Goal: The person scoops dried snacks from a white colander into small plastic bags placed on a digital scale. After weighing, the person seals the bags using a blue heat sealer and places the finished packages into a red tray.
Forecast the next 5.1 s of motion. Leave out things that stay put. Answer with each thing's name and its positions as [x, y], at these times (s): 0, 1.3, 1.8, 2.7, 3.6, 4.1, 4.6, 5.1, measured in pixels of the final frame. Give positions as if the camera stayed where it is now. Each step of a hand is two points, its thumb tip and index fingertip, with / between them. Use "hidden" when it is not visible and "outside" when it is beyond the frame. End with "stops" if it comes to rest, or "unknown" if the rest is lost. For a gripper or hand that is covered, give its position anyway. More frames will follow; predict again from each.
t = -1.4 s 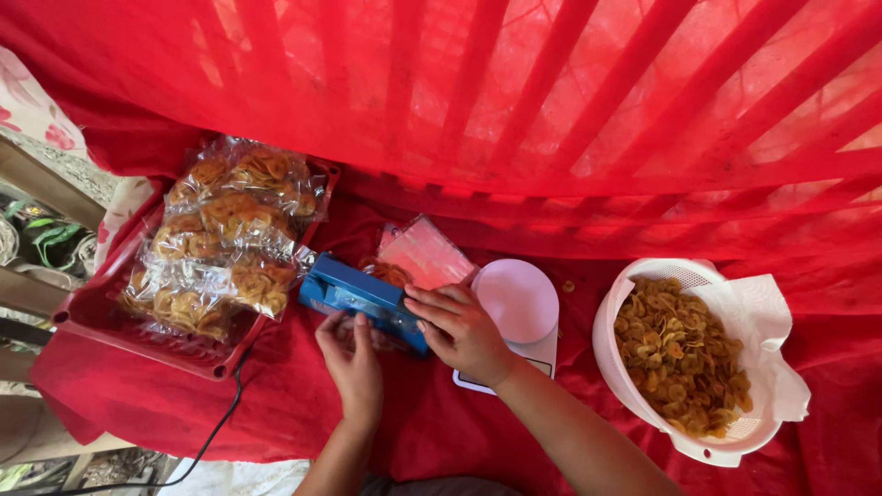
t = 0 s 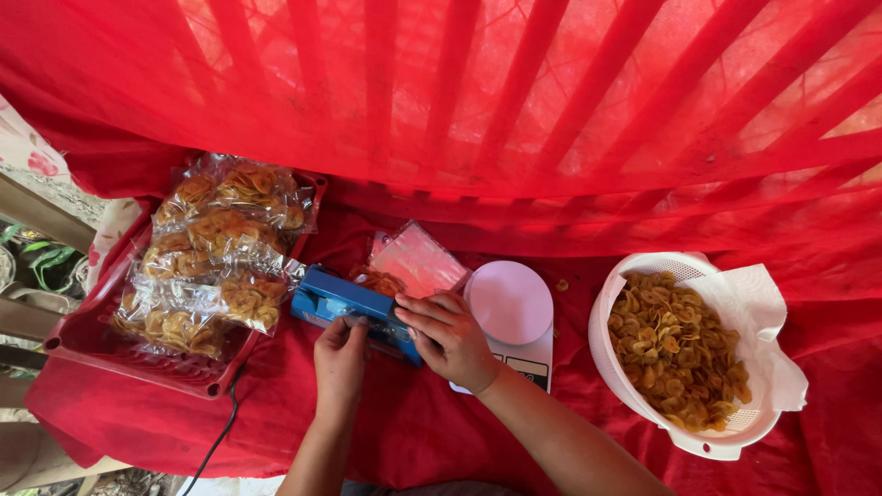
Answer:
clear bag of dried snacks: [375, 284] [533, 323] [543, 318] [419, 229] [235, 232] stops
small clear plastic bag: hidden hidden hidden hidden hidden hidden [432, 265] [547, 270]
left hand: [362, 319]/[367, 332] [526, 283]/[529, 282] [530, 296]/[543, 307] [379, 223]/[391, 223] [464, 371]/[470, 356] [446, 311]/[442, 301] [433, 303]/[429, 287] [520, 296]/[524, 273]
right hand: [413, 332]/[398, 312] [538, 331]/[525, 307] [552, 322]/[541, 309] [554, 314]/[541, 281] [463, 321]/[447, 302] [462, 288]/[456, 277] [446, 300]/[437, 289] [586, 275]/[580, 267]

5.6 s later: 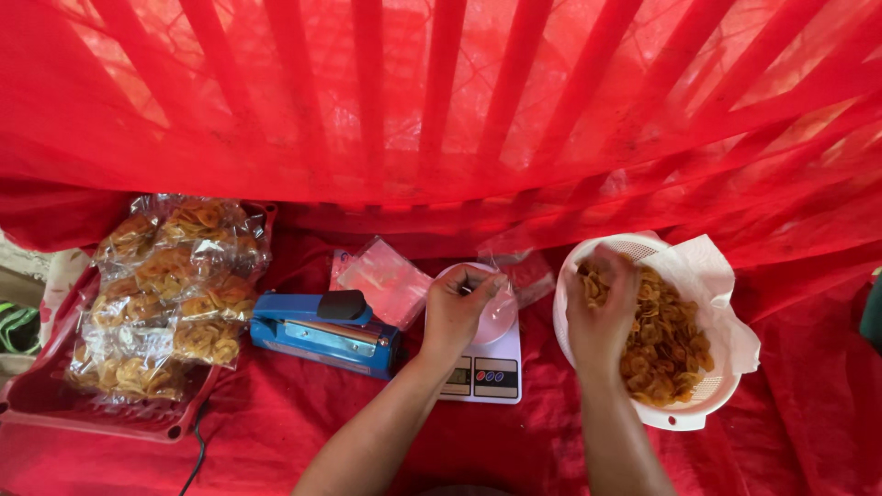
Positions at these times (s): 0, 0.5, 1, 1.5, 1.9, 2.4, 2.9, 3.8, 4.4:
small clear plastic bag: [513, 280] [516, 289] [543, 278] [537, 292] [547, 304] [549, 294] [545, 303] [544, 315] [546, 312]
pinch of dried snack chips: hidden hidden hidden [671, 340] [564, 293] hidden hidden hidden hidden
pinch of dried snack chips: hidden hidden hidden hidden hidden hidden [648, 338] [576, 310] [556, 307]
left hand: [500, 281]/[500, 285] [509, 291]/[502, 289] [531, 294]/[547, 279] [536, 295]/[547, 276] [543, 311]/[552, 279] [544, 309]/[549, 292] [542, 307]/[551, 284] [543, 314]/[551, 296] [549, 329]/[555, 300]
right hand: [561, 274]/[588, 251] [539, 288]/[550, 277] [664, 336]/[670, 319] [652, 340]/[660, 331] [552, 295]/[557, 294] [658, 331]/[659, 320] [656, 343]/[656, 336] [593, 314]/[589, 309] [571, 305]/[562, 299]

